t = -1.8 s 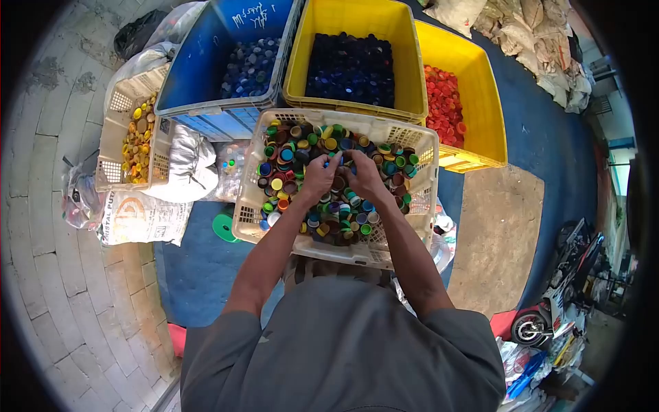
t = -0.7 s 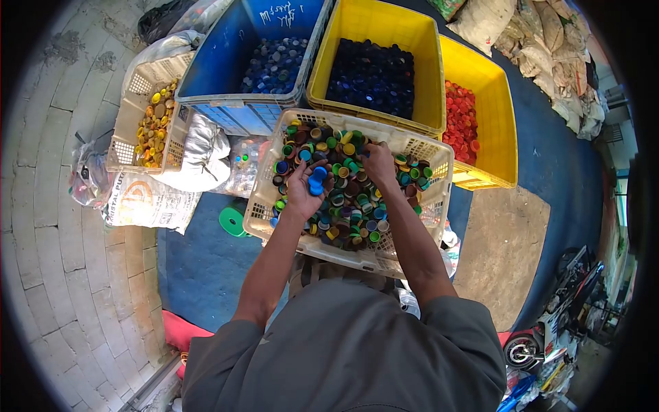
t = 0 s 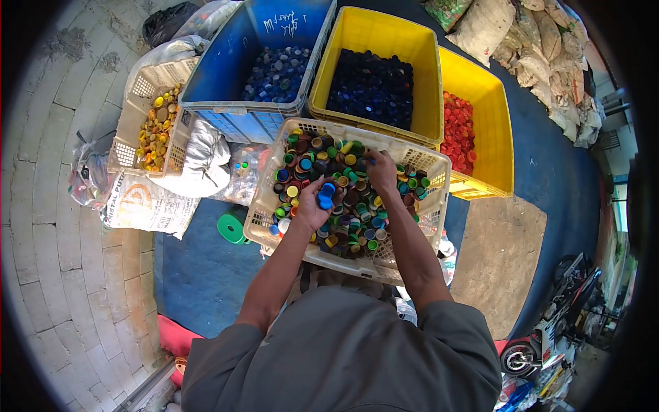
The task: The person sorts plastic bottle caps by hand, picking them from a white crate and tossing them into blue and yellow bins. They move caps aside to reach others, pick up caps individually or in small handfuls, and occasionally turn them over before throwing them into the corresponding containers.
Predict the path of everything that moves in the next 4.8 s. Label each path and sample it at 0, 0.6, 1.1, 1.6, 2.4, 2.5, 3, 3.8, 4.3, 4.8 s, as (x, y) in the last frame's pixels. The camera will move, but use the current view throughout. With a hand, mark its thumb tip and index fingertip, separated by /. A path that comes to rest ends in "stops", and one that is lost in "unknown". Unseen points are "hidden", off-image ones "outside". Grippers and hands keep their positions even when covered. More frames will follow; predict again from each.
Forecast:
small handful of bright blue caps: (372, 161) (354, 184) hidden hidden hidden hidden hidden hidden hidden hidden
handful of pale blue and grey caps: hidden hidden hidden hidden hidden hidden hidden (425, 209) (417, 212) (410, 215)
left hand: (319, 177)/(332, 179) (315, 174)/(321, 170) (221, 71)/(259, 74) (296, 184)/(294, 183) (329, 213)/(325, 209) (337, 218)/(333, 212) (356, 230)/(355, 218) (389, 230)/(383, 223) (343, 192)/(336, 188) (323, 189)/(321, 190)
right hand: (366, 161)/(368, 155) (362, 165)/(348, 172) (318, 62)/(303, 64) (393, 172)/(395, 164) (387, 216)/(388, 214) (385, 218)/(384, 214) (380, 224)/(383, 223) (433, 206)/(431, 201) (379, 236)/(380, 235) (371, 238)/(372, 235)

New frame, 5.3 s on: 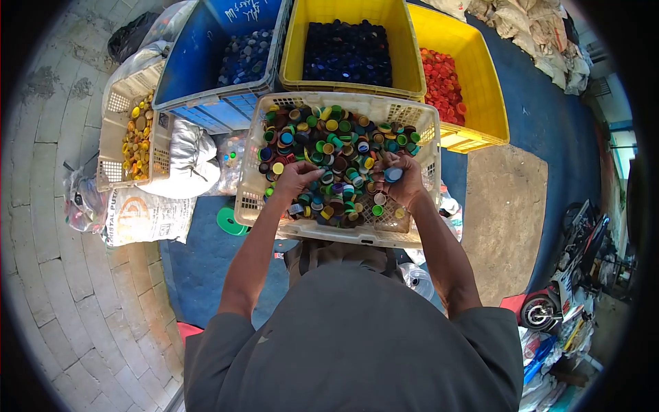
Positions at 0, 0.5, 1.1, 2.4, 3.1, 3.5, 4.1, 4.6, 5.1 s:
handful of pale blue and grey caps: (393, 174) hidden hidden (393, 162) (412, 189) hidden hidden hidden (378, 163)
left hand: (322, 173)/(318, 174) (353, 195)/(345, 183) (340, 195)/(336, 187) (339, 168)/(329, 171) (371, 149)/(359, 139) (355, 148)/(355, 136) (301, 143)/(306, 150) (323, 176)/(317, 173) (328, 185)/(322, 178)
right hand: (394, 161)/(389, 162) (374, 183)/(378, 175) (358, 188)/(367, 178) (395, 150)/(388, 146) (419, 164)/(410, 170) (376, 177)/(378, 171) (358, 178)/(372, 172) (357, 178)/(359, 175) (373, 166)/(371, 159)

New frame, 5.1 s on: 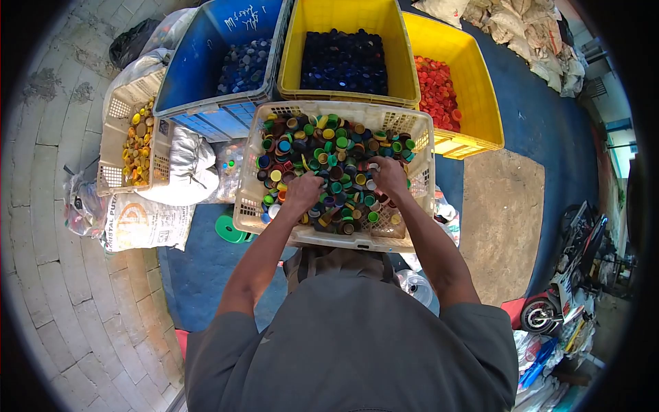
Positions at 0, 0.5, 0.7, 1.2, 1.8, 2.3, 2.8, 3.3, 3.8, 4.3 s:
handful of pale blue and grey caps: (374, 170) (393, 178) (401, 181) (427, 193) (367, 174) hidden hidden hidden hidden hidden
handful of grey caps: (299, 178) (297, 183) (305, 186) (310, 179) (317, 170) hidden hidden hidden hidden hidden
left hand: (324, 192)/(319, 185) (301, 172)/(298, 176) (315, 170)/(314, 175) (376, 174)/(369, 165) (306, 144)/(323, 149) (185, 72)/(232, 60) (270, 149)/(273, 150) (299, 175)/(296, 184) (304, 176)/(299, 177) (300, 162)/(293, 160)
right hand: (369, 173)/(367, 166) (377, 189)/(375, 184) (373, 181)/(374, 178) (437, 183)/(430, 181) (380, 161)/(367, 153) (281, 38)/(261, 49) (360, 135)/(361, 131) (338, 146)/(342, 134) (348, 154)/(351, 139) (323, 138)/(337, 124)

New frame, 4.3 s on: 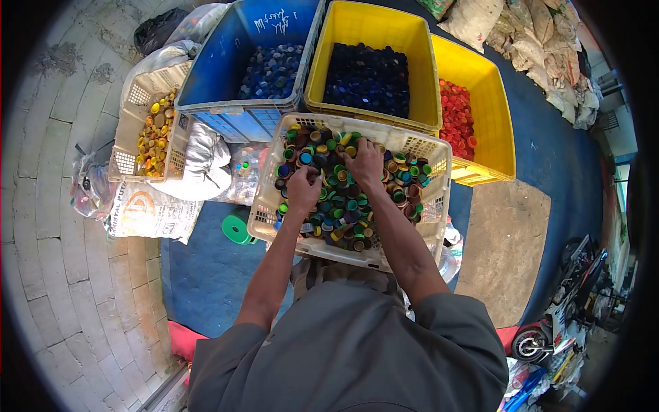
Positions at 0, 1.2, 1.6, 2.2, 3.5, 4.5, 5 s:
handful of gold caps: hidden hidden (409, 172) hidden (332, 162) hidden hidden
left hand: (320, 177)/(314, 173) (302, 146)/(302, 145) (343, 184)/(347, 171) (337, 186)/(334, 179) (327, 165)/(323, 165) (332, 134)/(318, 131) (334, 135)/(320, 132)
right hand: (346, 155)/(360, 143) (365, 175)/(363, 165) (415, 163)/(406, 161) (384, 156)/(380, 148) (323, 169)/(327, 154) (367, 161)/(373, 157) (361, 144)/(364, 140)

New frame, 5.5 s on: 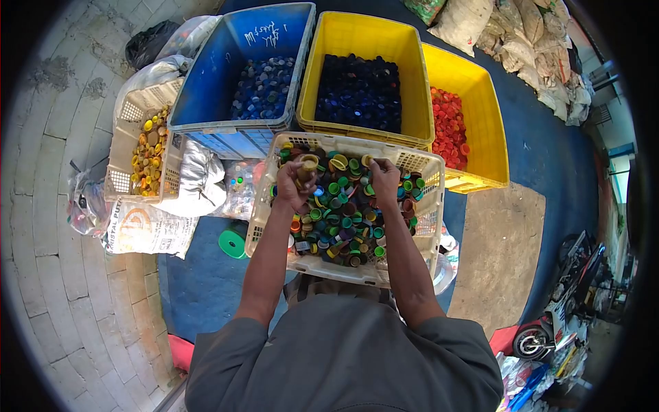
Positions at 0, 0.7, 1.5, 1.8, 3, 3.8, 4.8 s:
handful of gold caps: (306, 170) (295, 206) hidden hidden hidden hidden hidden
handful of gold caps: (369, 162) (328, 200) hidden hidden hidden hidden hidden
left hand: (298, 163)/(311, 159) (276, 196)/(290, 179) (121, 227)/(120, 190) (193, 224)/(207, 208) (321, 190)/(319, 186) (292, 196)/(296, 198) (316, 233)/(312, 230)
right hand: (372, 162)/(371, 162) (350, 181)/(330, 179) (152, 141)/(158, 147) (282, 187)/(277, 180) (401, 211)/(407, 220) (382, 194)/(382, 186) (370, 180)/(369, 172)

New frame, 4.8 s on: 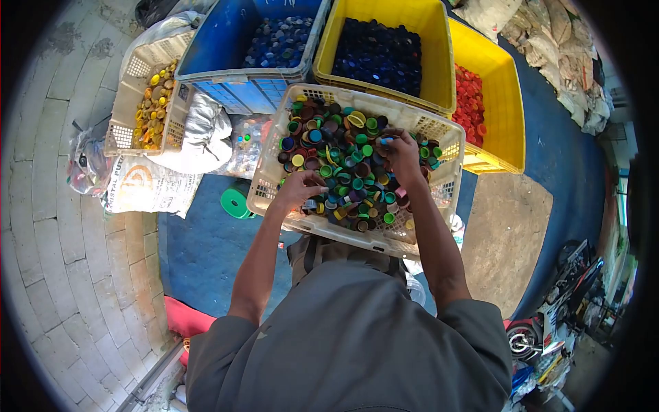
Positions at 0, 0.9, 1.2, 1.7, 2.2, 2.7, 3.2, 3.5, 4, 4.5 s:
handful of blue caps: hidden hidden hidden (276, 160) (255, 177) (241, 203) (242, 212) (242, 218) (248, 209) (243, 218)
small handful of blue caps: (386, 141) hidden hidden hidden (335, 185) hidden hidden hidden (302, 186) (292, 191)
left hand: (325, 191)/(321, 187) (323, 208)/(322, 205) (327, 208)/(328, 200) (276, 157)/(275, 159) (250, 159)/(258, 160) (234, 185)/(240, 176) (232, 195)/(240, 185) (230, 200)/(239, 192) (239, 191)/(246, 186) (232, 201)/(239, 195)
right hand: (388, 138)/(387, 131) (357, 210)/(354, 202) (346, 217)/(344, 213) (332, 222)/(337, 220) (329, 168)/(332, 180) (294, 206)/(291, 194) (289, 203)/(285, 201) (284, 202)/(281, 198) (298, 179)/(294, 177) (285, 204)/(284, 197)

